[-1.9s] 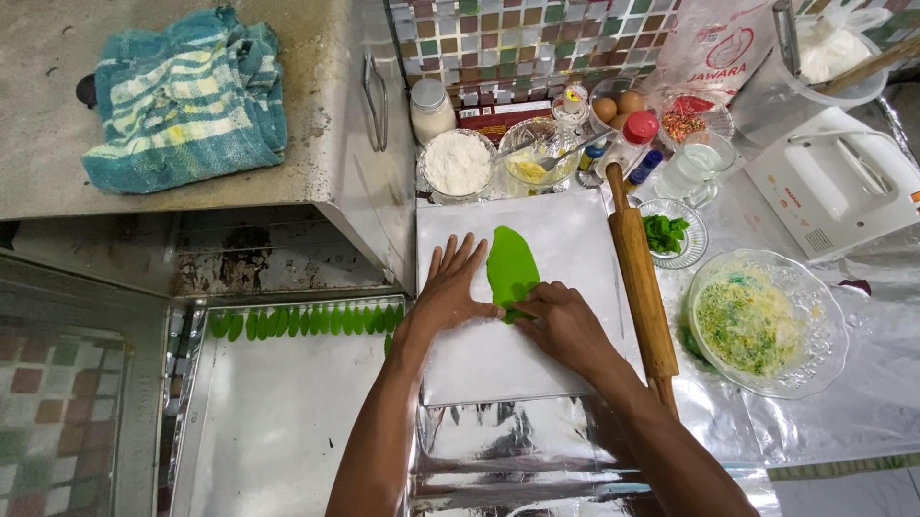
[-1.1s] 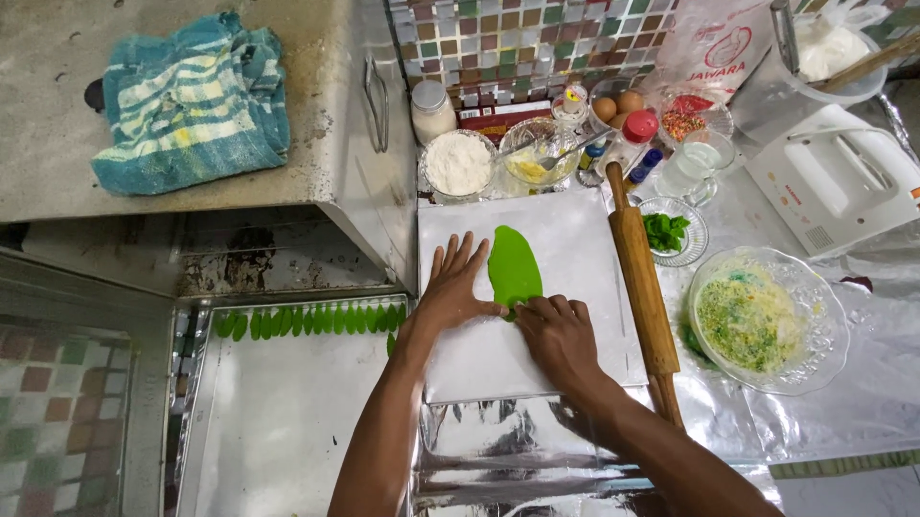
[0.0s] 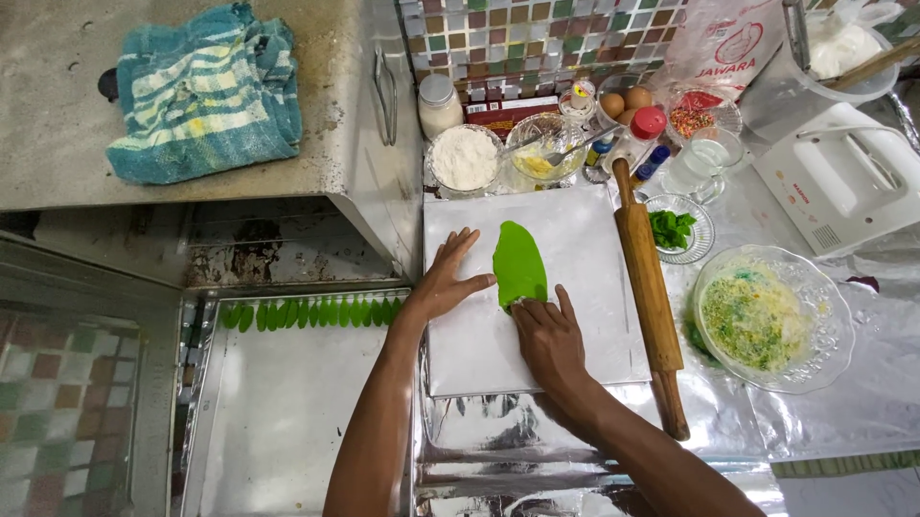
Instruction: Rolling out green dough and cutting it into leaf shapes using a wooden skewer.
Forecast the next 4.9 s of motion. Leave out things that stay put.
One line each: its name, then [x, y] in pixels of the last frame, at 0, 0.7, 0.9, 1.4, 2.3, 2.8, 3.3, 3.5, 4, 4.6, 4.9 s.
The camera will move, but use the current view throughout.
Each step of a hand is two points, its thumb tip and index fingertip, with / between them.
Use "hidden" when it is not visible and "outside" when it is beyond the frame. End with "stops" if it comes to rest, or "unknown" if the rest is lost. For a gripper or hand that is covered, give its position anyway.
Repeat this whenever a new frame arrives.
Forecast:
small metal leaf cutter: [517, 303] [521, 307] [524, 307] [550, 292] [550, 272] stops
left hand: [499, 280]/[480, 231] [500, 294]/[483, 243] [499, 294]/[483, 243] [500, 293]/[490, 248] [514, 318]/[509, 311] [491, 301]/[490, 288] [491, 301]/[491, 290] [491, 302]/[491, 291] [515, 313]/[522, 296] [520, 317]/[530, 310] [535, 316]/[532, 305]
right hand: [518, 315]/[514, 310] [530, 304]/[523, 297] [527, 316]/[523, 298] [538, 300]/[539, 282] [534, 299]/[533, 287] [515, 314]/[519, 309] [519, 309]/[522, 310] [514, 313]/[516, 313] [525, 311]/[525, 307] [550, 289]/[550, 289] [554, 285]/[553, 287]

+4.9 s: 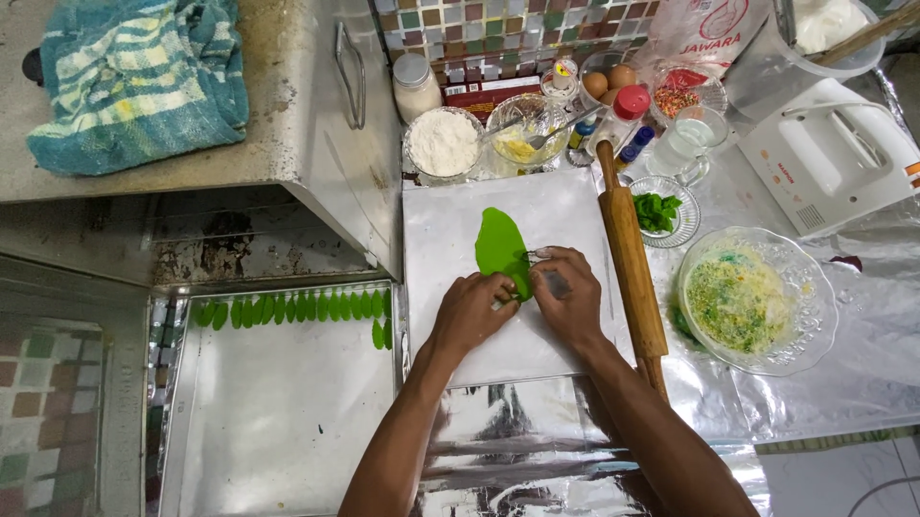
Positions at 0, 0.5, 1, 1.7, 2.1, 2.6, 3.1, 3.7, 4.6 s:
leaf-shaped green dough piece: [505, 297] [501, 297] [497, 293] [485, 274] [487, 279] [390, 329] [367, 338] stops
left hand: [516, 303]/[513, 292] [511, 299]/[516, 294] [493, 287]/[497, 278] [478, 276]/[473, 261] [481, 274]/[480, 264] [390, 317]/[392, 308] [360, 331]/[366, 322] [363, 328]/[360, 312] [364, 343]/[362, 328]

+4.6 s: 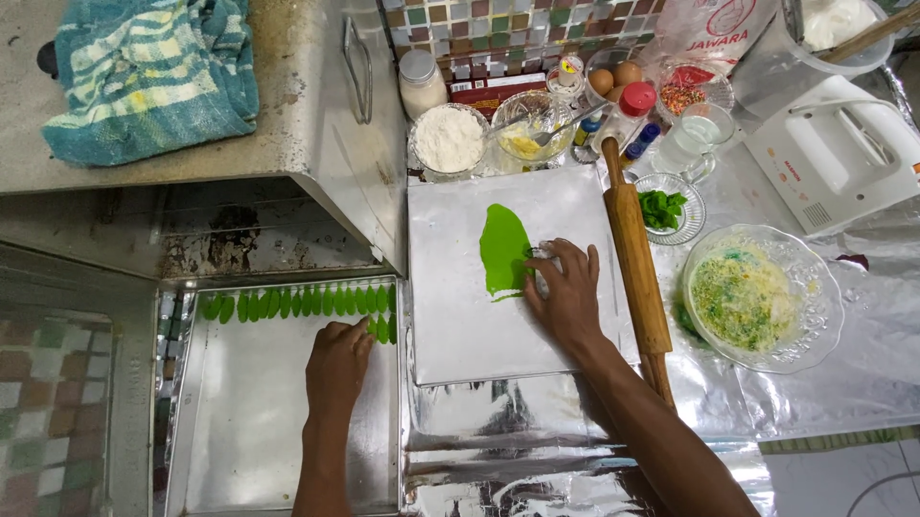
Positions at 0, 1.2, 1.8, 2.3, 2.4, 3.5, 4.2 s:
small metal leaf cutter: [540, 253] [538, 260] hidden hidden hidden [501, 282] [505, 280]
left hand: [369, 338]/[366, 323] [488, 289]/[486, 284] [474, 295]/[490, 279] [473, 296]/[490, 286] [472, 294]/[488, 284] [477, 310]/[490, 286] [474, 292]/[492, 285]
right hand: [530, 276]/[528, 267] [542, 275]/[539, 257] [513, 286]/[500, 276] [514, 285]/[498, 275] [514, 286]/[499, 275] [506, 286]/[505, 275] [504, 298]/[503, 277]

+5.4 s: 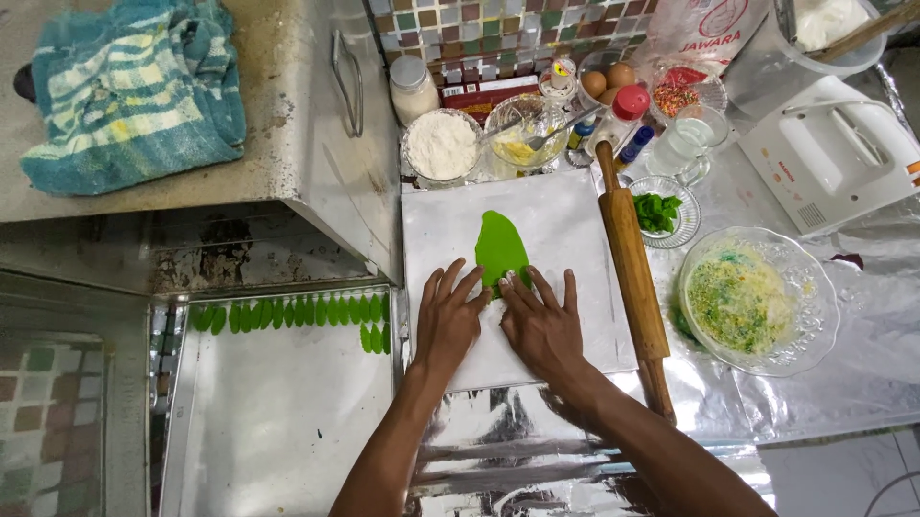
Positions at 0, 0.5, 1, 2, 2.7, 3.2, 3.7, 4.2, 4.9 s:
small metal leaf cutter: [500, 287] [503, 290] [501, 297] [528, 282] hidden hidden [534, 279] stops
leaf-shaped green dough piece: hidden hidden hidden hidden hidden hidden [504, 290] [483, 295] [354, 334]
left hand: [475, 306]/[489, 295] [492, 294]/[489, 283] [488, 304]/[484, 282] [486, 294]/[486, 290] [480, 284]/[479, 284] [477, 293]/[481, 285] [508, 289]/[507, 284] [483, 283]/[481, 273] [346, 340]/[347, 329]
right hand: [509, 307]/[500, 283] [520, 300]/[517, 267] [515, 306]/[510, 294] [536, 291]/[538, 280] [490, 292]/[497, 291] [508, 304]/[511, 303] [524, 304]/[522, 291] [515, 305]/[513, 291] [512, 303]/[512, 290]

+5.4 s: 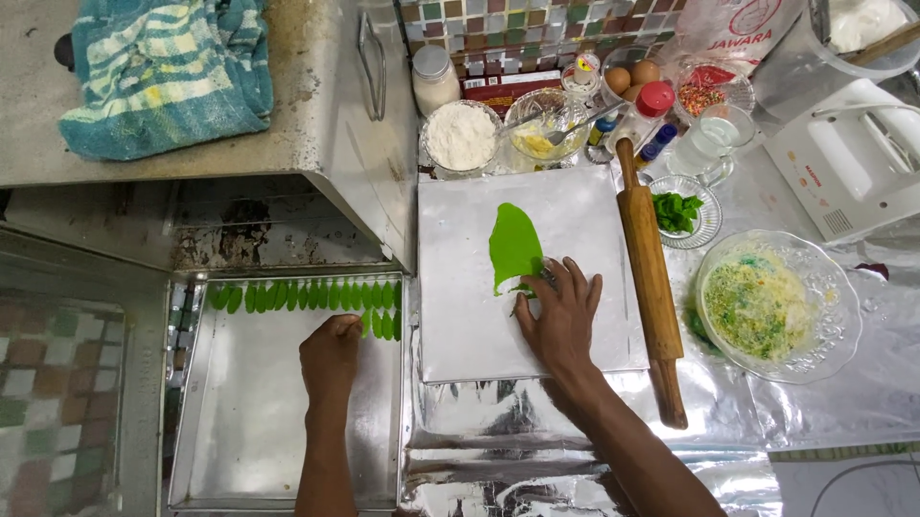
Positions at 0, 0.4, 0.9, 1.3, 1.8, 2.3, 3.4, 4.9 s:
left hand: [358, 327]/[357, 320] [360, 327]/[358, 322] [356, 325]/[356, 322] [428, 298]/[429, 290] [482, 241]/[481, 228] stops
right hand: [523, 296]/[524, 282] [522, 295]/[525, 283] [529, 293]/[530, 277] [552, 279]/[548, 262] [554, 285]/[546, 276] [539, 285]/[523, 270] [548, 296]/[537, 257] [535, 291]/[530, 267]

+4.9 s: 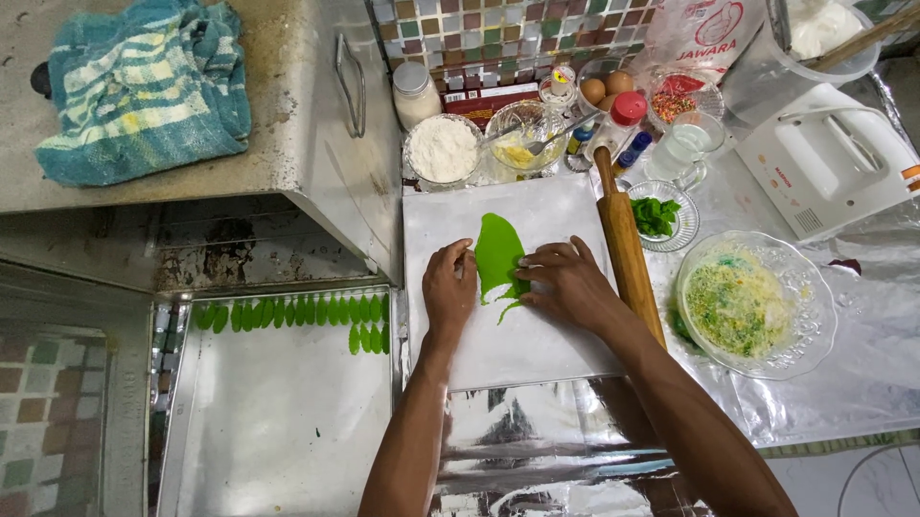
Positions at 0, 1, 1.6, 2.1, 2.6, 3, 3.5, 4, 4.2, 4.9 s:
left hand: [467, 255]/[469, 243] [531, 290]/[474, 222] [528, 291]/[474, 221] [529, 290]/[473, 221] [529, 289]/[475, 222] [525, 302]/[475, 223] [523, 302]/[476, 223] [523, 317]/[488, 247] [513, 296]/[478, 245] [497, 288]/[477, 249]
right hand: [522, 299]/[517, 276] [530, 295]/[519, 258] [515, 267]/[535, 210] [511, 265]/[541, 206] [518, 272]/[515, 223] [524, 300]/[516, 275] [519, 297]/[518, 281] [519, 298]/[519, 283] [531, 291]/[522, 281] [535, 272]/[541, 285]

